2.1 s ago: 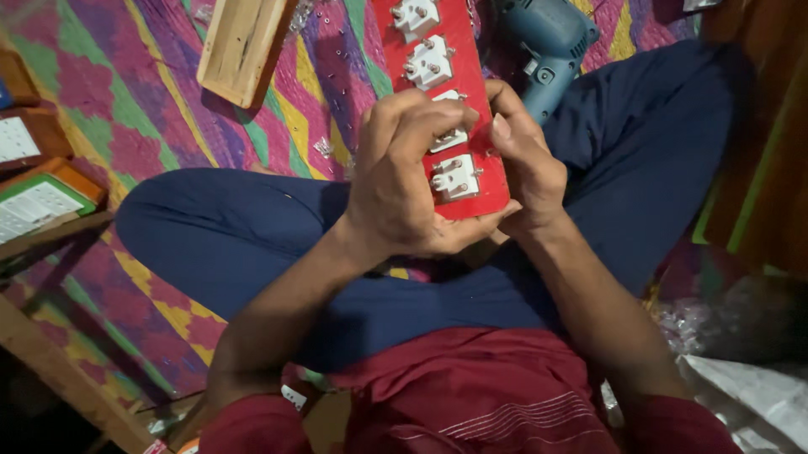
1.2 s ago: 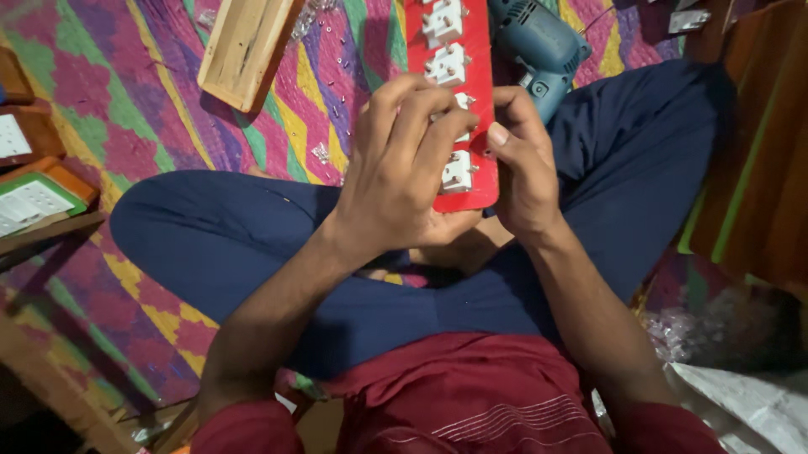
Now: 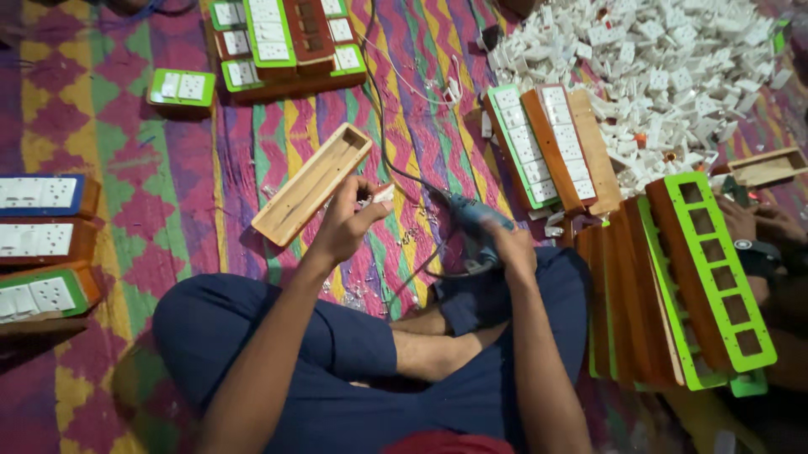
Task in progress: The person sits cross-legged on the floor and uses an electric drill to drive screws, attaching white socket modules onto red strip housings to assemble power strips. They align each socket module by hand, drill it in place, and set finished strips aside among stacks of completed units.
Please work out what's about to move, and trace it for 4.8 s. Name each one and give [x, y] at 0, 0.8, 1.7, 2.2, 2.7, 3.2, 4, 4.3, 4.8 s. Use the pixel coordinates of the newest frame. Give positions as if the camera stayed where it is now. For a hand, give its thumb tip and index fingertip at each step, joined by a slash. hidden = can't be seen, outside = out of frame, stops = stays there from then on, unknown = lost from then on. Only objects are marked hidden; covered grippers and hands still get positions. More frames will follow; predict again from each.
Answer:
red socket panel: [376, 195] [350, 186] [348, 189] [348, 188] [351, 191] [355, 192] [354, 196] [349, 188] [333, 178]
blue electric drill: [477, 219] [551, 195] [450, 224] [450, 224] [452, 223] [455, 220] [450, 222] [459, 210] [463, 212]
left hand: [386, 205]/[376, 195] [326, 159]/[341, 161] [329, 164]/[343, 172] [330, 165]/[343, 172] [338, 169]/[349, 177] [343, 176]/[350, 180] [345, 177]/[353, 178] [333, 164]/[344, 174] [265, 143]/[285, 160]
right hand: [480, 224]/[496, 235] [535, 246]/[545, 214] [457, 281]/[441, 246] [460, 279]/[443, 245] [462, 278]/[445, 247] [468, 274]/[450, 240] [462, 269]/[448, 242] [481, 252]/[451, 234] [478, 233]/[462, 228]

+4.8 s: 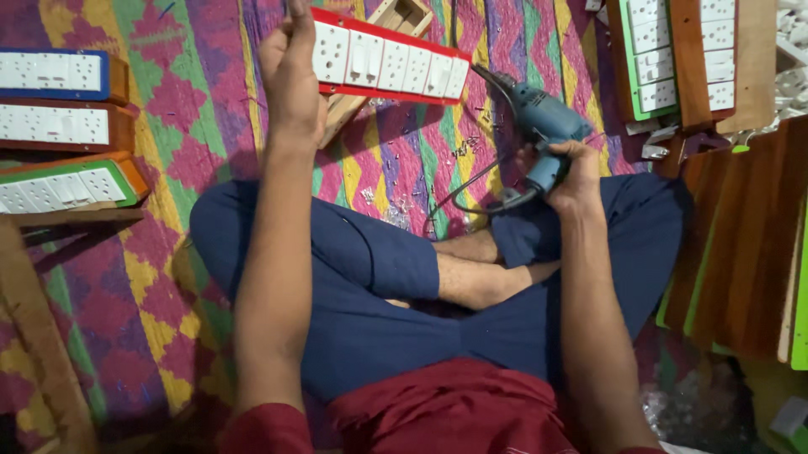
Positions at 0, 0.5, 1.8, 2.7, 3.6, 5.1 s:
red socket panel: [381, 63] [456, 118] [494, 110] [492, 104] [470, 137] [487, 119]
left hand: [293, 7]/[321, 34] [328, 24]/[350, 54] [410, 58]/[401, 48] [434, 78]/[426, 60] [427, 130]/[427, 114] [491, 138]/[484, 130]
right hand: [557, 145]/[537, 136] [602, 129]/[542, 117] [611, 157]/[568, 148] [603, 162]/[557, 145] [549, 157]/[524, 151] [582, 155]/[542, 144]

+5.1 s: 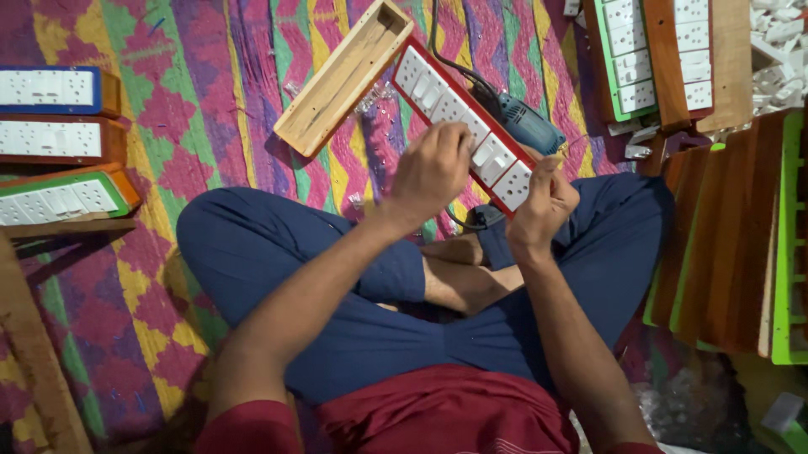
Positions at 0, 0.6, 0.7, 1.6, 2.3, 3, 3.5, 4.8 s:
red socket panel: [465, 124] [462, 122] [463, 127] [451, 134] [448, 142] [478, 135] [341, 69] [342, 70]
left hand: [469, 142]/[462, 135] [481, 150]/[467, 137] [487, 156]/[473, 148] [495, 195]/[485, 192] [495, 202]/[501, 155] [454, 182]/[456, 91] [382, 88]/[330, 34] [407, 56]/[360, 13]
right hand: [556, 157]/[520, 147] [546, 151]/[512, 145] [548, 149]/[513, 144] [541, 156]/[505, 158] [551, 141]/[511, 146] [589, 124]/[542, 132] [566, 126]/[520, 141] [534, 136]/[496, 153]

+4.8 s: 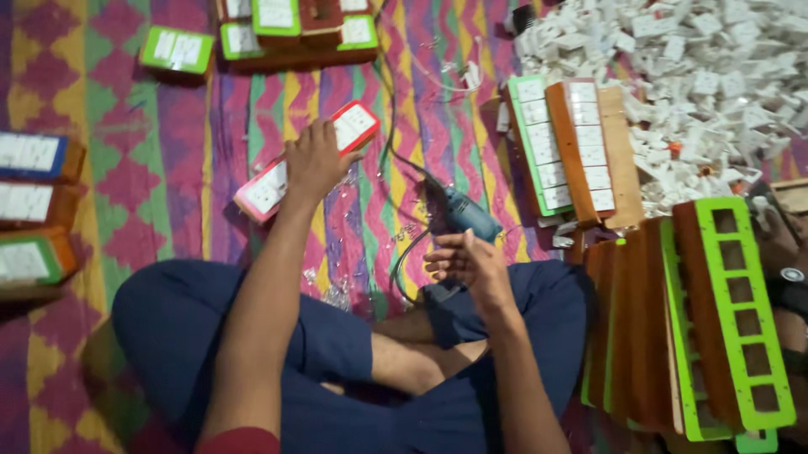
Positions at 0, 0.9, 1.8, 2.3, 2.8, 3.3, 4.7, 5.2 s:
red socket panel: [307, 161] [300, 165] [284, 163] [176, 137] [71, 111] hidden [9, 107] [9, 107]
wooden strip housing: [309, 177] [316, 182] [299, 178] [189, 151] [83, 125] [94, 122] stops
left hand: [365, 155]/[327, 118] [369, 147]/[369, 110] [353, 162]/[358, 104] [170, 146]/[180, 128] [102, 134]/[104, 105] [218, 155]/[221, 125] [348, 227]/[343, 206] [351, 229]/[345, 209]
right hand: [471, 231]/[440, 243] [474, 232]/[444, 241] [466, 234]/[443, 243] [458, 243]/[441, 253] [450, 246]/[435, 257] [590, 265]/[588, 252] [545, 189]/[603, 181] [546, 185]/[604, 192]

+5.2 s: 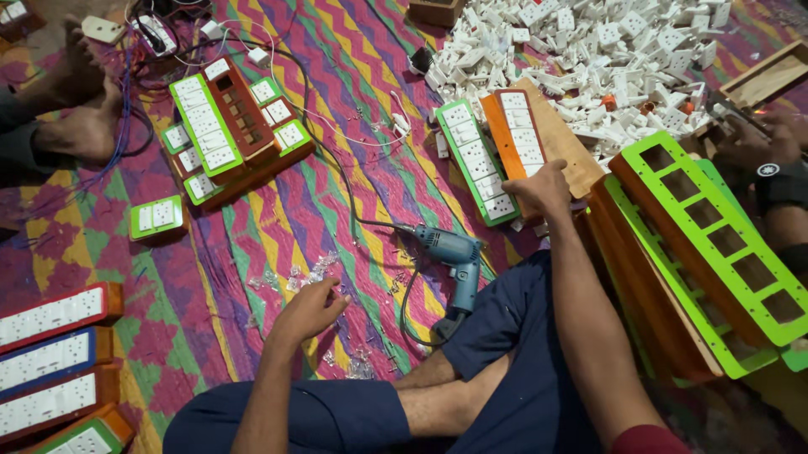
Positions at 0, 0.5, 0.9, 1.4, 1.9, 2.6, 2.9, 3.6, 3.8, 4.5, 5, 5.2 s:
blue electric drill: [451, 247] [451, 247] [451, 247] [451, 247] [451, 247] [447, 244] [451, 243] [477, 211] [502, 187] [449, 245] [432, 272] [432, 271]
maroon socket panel: [524, 136] [502, 118] [295, 255] [314, 266] [317, 292] [294, 253] [289, 251] [283, 248] [265, 248] [300, 265] stops
wooden strip housing: [502, 146] [472, 135] [280, 284] [298, 287] [320, 309] [273, 296] stops
left hand: [348, 300]/[337, 284] [344, 277]/[337, 268] [201, 250]/[251, 244] [257, 249]/[268, 263] [344, 283]/[333, 254] [319, 253]/[283, 245] [297, 243]/[290, 239] [227, 248]/[236, 233] [216, 255]/[228, 239] [281, 247]/[281, 250] [283, 253]/[289, 231] [287, 254]/[295, 232]
right hand: [503, 185]/[559, 167] [491, 180]/[513, 148] [347, 300]/[358, 245] [367, 274]/[358, 248] [380, 287]/[351, 257] [444, 251]/[472, 235] [435, 267]/[450, 251] [475, 238]/[472, 228] [512, 246]/[491, 232] [459, 296]/[446, 247] [425, 326]/[436, 247] [425, 326]/[433, 247]

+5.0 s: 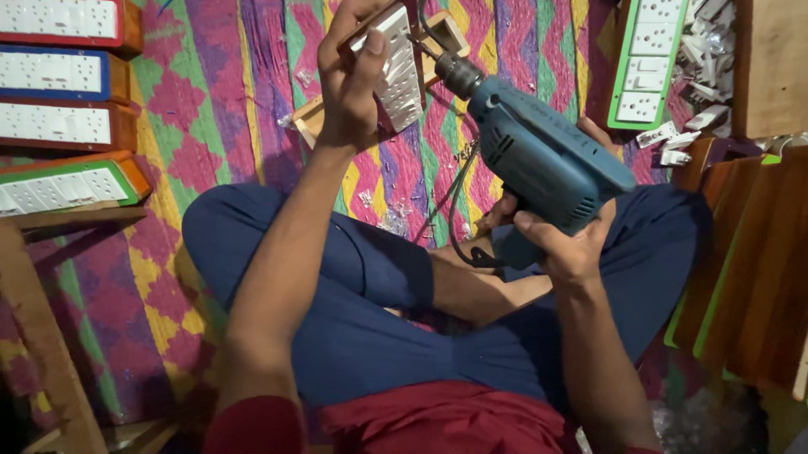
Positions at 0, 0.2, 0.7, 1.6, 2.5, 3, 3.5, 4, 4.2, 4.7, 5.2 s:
blue electric drill: [549, 154] [552, 153] [554, 154] [550, 154] [535, 175] [510, 177] [526, 193] [521, 192] [521, 191] [528, 189] [527, 196]
maroon socket panel: [394, 69] [396, 70] [395, 68] [394, 68] [402, 75] [419, 107] [403, 93] [407, 85] stops
left hand: [379, 39]/[392, 10] [384, 45]/[399, 15] [386, 42]/[403, 15] [380, 44]/[401, 16] [389, 49]/[415, 25] [386, 49]/[413, 36] [357, 62]/[410, 36] [362, 49]/[371, 32] [347, 50]/[366, 34] [358, 51]/[380, 49] [359, 53]/[381, 53]
right hand: [521, 218]/[584, 123] [523, 217]/[583, 122] [527, 213]/[587, 119] [522, 215]/[583, 122] [509, 226]/[570, 163] [491, 226]/[550, 168] [499, 246]/[556, 183] [496, 248]/[509, 202] [496, 245]/[510, 199] [502, 242]/[518, 197] [496, 247]/[537, 194]

